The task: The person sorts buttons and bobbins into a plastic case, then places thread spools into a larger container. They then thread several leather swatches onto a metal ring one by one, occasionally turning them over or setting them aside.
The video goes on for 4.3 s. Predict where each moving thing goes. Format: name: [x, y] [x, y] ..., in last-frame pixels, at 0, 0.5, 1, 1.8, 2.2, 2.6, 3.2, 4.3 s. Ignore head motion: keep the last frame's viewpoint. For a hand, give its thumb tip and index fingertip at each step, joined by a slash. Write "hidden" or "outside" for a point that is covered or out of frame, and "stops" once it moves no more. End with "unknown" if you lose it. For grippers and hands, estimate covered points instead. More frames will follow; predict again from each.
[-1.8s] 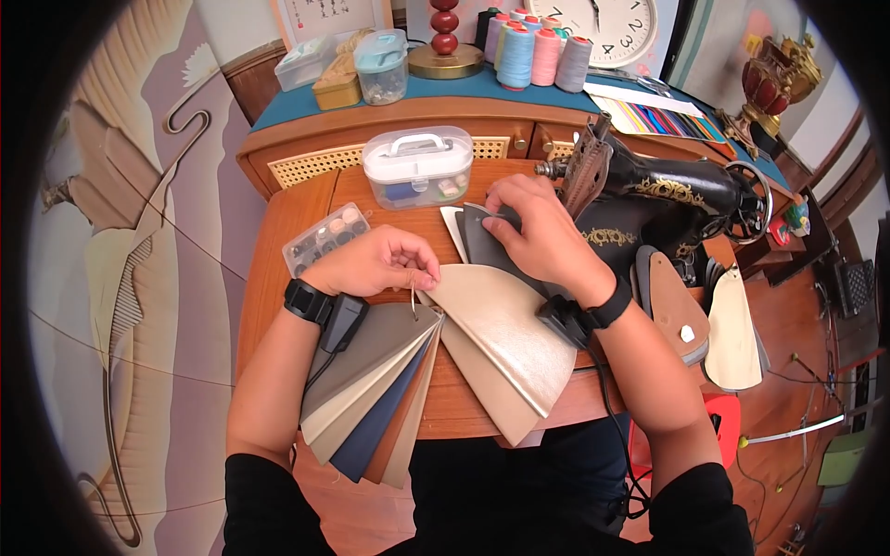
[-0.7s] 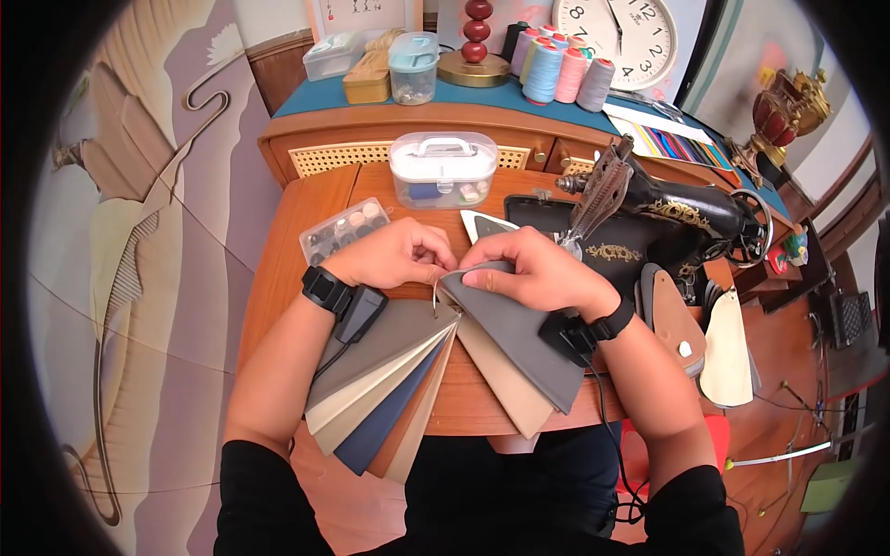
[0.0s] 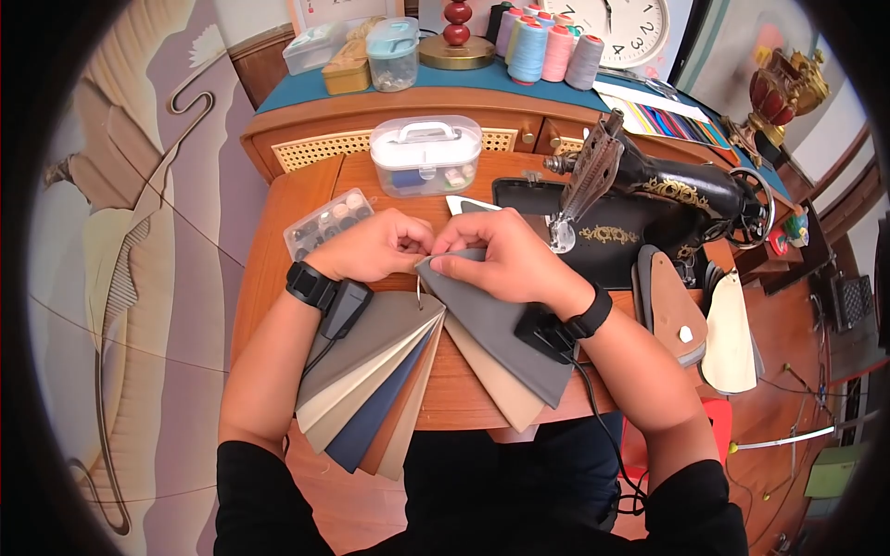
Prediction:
dark gray leather swatch: [471, 208] [471, 208] [487, 230] [490, 229] [517, 208] [623, 177] [495, 328] [504, 335]
right hand: [442, 267]/[445, 259] [460, 265]/[466, 252] [494, 233]/[505, 215] [495, 231]/[509, 210] [521, 180]/[527, 172] [685, 123]/[683, 100] [450, 271]/[449, 262] [439, 272]/[447, 272]

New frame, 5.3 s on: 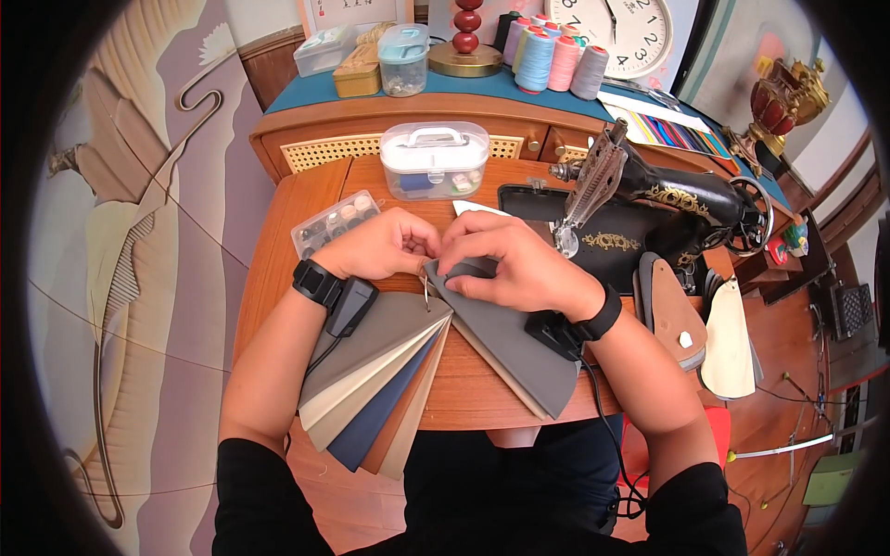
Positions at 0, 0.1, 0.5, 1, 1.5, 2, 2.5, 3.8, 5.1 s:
dark gray leather swatch: [510, 336] [510, 337] [509, 334] [515, 377] stops
white leather swatch: [473, 208] [473, 208] [473, 208] [473, 208] [483, 230] [489, 232] [484, 230] [495, 226] [487, 342]
right hand: [460, 284]/[451, 270] [459, 286]/[449, 274] [463, 282]/[453, 268] [500, 237]/[499, 223] [498, 233]/[507, 204] [505, 220]/[505, 204] [500, 221]/[492, 205] [522, 177]/[520, 163] [453, 283]/[439, 267]

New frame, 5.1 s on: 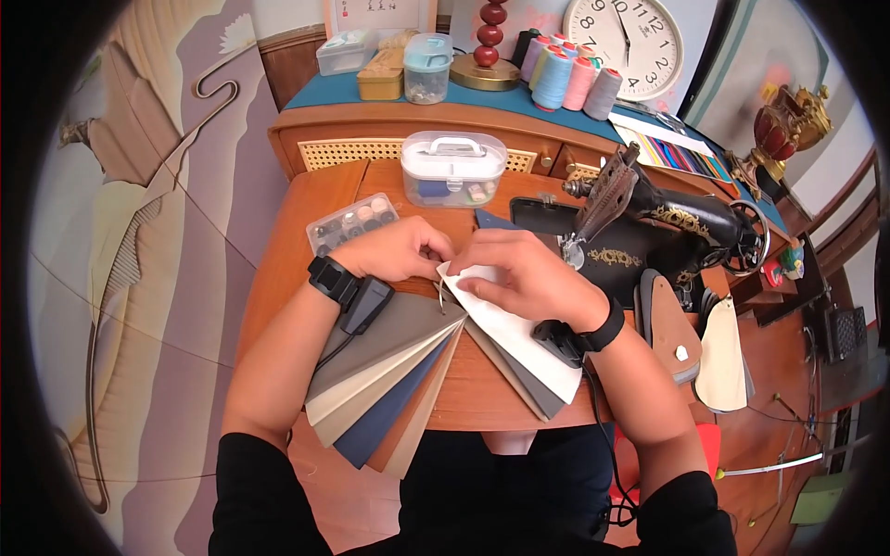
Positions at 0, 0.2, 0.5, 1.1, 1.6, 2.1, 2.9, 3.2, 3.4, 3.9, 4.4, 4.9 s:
white leather swatch: [517, 338] [522, 336] [523, 333] [533, 363] stops
navy blue leather swatch: [494, 221] [494, 221] [494, 221] [498, 237] [504, 240] [524, 234] [522, 312] [492, 312] [491, 314] [499, 317] [499, 316] [507, 316]
left hand: [444, 281]/[450, 276] [444, 280]/[446, 277] [445, 281]/[450, 279] [450, 277]/[462, 272] [451, 282]/[460, 278] [448, 284]/[457, 278] [450, 281]/[459, 276] [448, 277]/[457, 272] [447, 277]/[456, 272] [441, 276]/[459, 268] [445, 243]/[462, 246] [449, 272]/[453, 261]
right hand: [471, 287]/[458, 271] [470, 290]/[458, 272] [475, 285]/[462, 270] [508, 244]/[510, 221] [508, 234]/[517, 229] [537, 217]/[537, 205] [508, 266]/[506, 256] [471, 275]/[473, 269] [465, 273]/[467, 269] [469, 268]/[479, 261] stops

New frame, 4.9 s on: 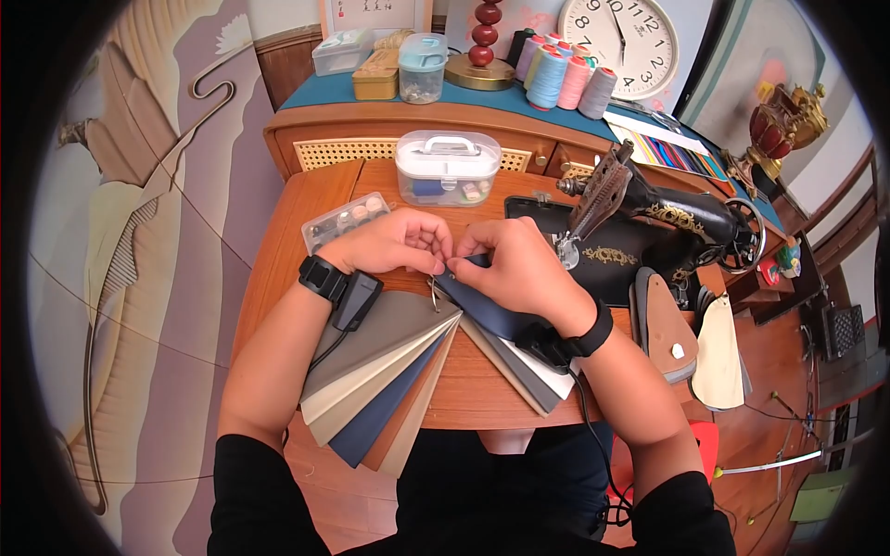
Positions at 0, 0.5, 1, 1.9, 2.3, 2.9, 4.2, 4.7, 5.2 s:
dark brown leather swatch: hidden hidden [486, 238] [531, 205] [622, 223] [493, 278] [479, 299] [472, 281] [469, 283]
left hand: [443, 270]/[447, 260] [439, 271]/[444, 261] [444, 278]/[456, 270] [435, 286]/[447, 279] [436, 286]/[446, 278] [440, 284]/[447, 276] [433, 275]/[441, 267] stops
right hand: [462, 268]/[467, 257] [469, 276]/[470, 253] [503, 243]/[507, 232] [554, 188]/[558, 180] [682, 157]/[682, 161] [480, 248]/[467, 224] [460, 274]/[456, 260] [454, 290]/[450, 275] [457, 289]/[454, 278]

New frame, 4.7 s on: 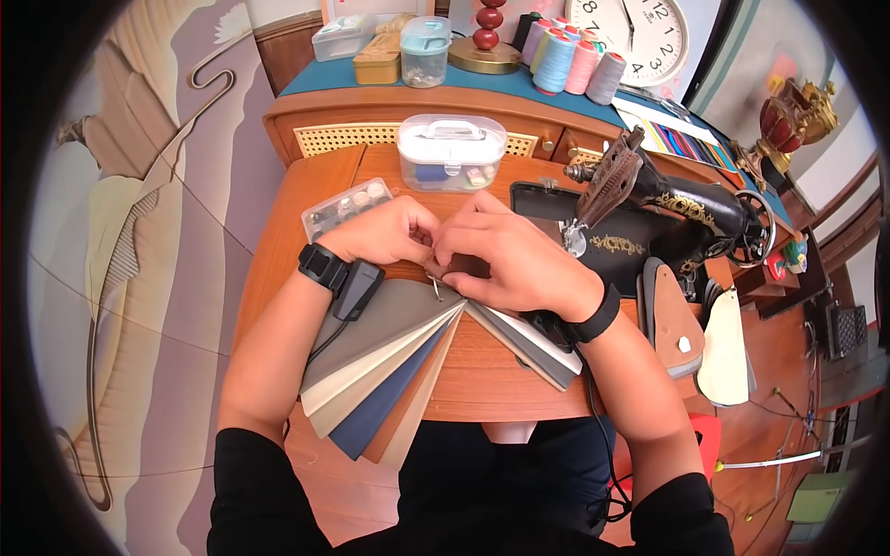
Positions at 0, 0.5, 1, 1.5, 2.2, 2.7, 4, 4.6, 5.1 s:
fan of leather swatches on a metal ring: [398, 354] [400, 354] [400, 354] [418, 360] [440, 354] [445, 358] [521, 407] [509, 396] [517, 376]
dark brown leather swatch: [476, 271] [472, 273] [480, 288] [514, 294] [511, 293] [511, 295] hidden hidden hidden
left hand: [439, 270]/[446, 259] [436, 267]/[450, 254] [445, 232]/[449, 225] [447, 288]/[428, 296] [466, 297]/[443, 303] [468, 296]/[449, 305] [461, 212]/[449, 212] [467, 178]/[461, 182] [489, 167]/[478, 168]
right hand: [457, 279]/[453, 264] [460, 278]/[457, 267] [465, 262]/[459, 254] [465, 265]/[459, 261] [466, 260]/[459, 258] [469, 262]/[460, 261] [486, 219]/[499, 200] [483, 273]/[514, 185] [475, 244]/[509, 175]

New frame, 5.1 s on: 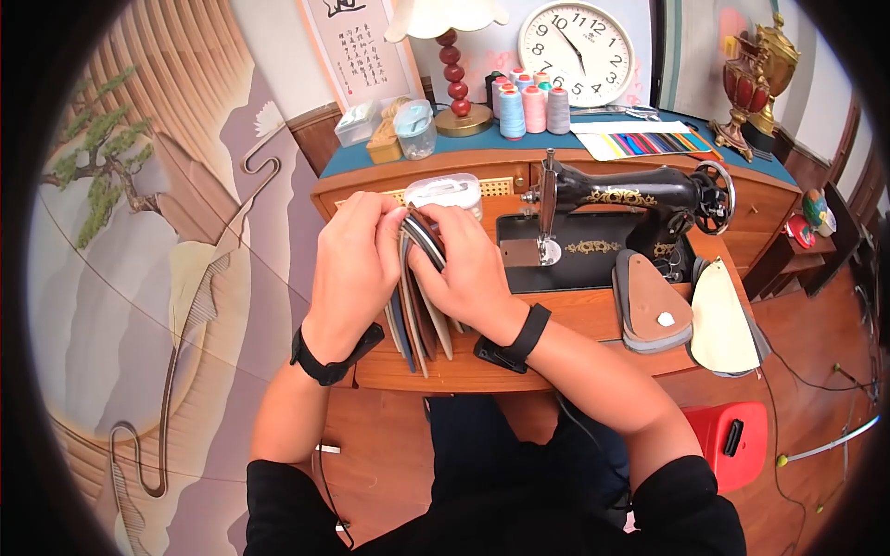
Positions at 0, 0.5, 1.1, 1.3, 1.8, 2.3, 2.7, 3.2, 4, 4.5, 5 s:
fan of leather swatches on a metal ring: [416, 295] [432, 293] [430, 312] [443, 318] [442, 315] [422, 307] [416, 299] stops
stack of tan and gray leather swatches: [652, 302] [652, 302] [652, 302] [652, 302] [648, 302] [636, 314] [621, 325] [616, 332] [592, 332] stops
metal binder ring: hidden hidden hidden hidden hidden hidden [659, 276] [659, 276] [654, 263] [605, 257] [594, 242]
left hand: [396, 210]/[392, 212] [397, 207]/[395, 207] [455, 210]/[442, 200] [468, 253]/[446, 225] [478, 319]/[445, 253] [449, 320]/[431, 253] [583, 300]/[575, 267] [612, 304]/[612, 271] [581, 302]/[577, 277] [589, 282]/[584, 262] [579, 272]/[577, 270]
right hand: [416, 249]/[426, 211] [422, 233]/[433, 219] [471, 243]/[483, 220] [538, 259]/[546, 238] [647, 278]/[663, 250] [635, 299]/[647, 280] [660, 276]/[665, 273] [679, 261]/[684, 267] [684, 249]/[683, 256] [620, 229]/[621, 239] [608, 240]/[606, 240]

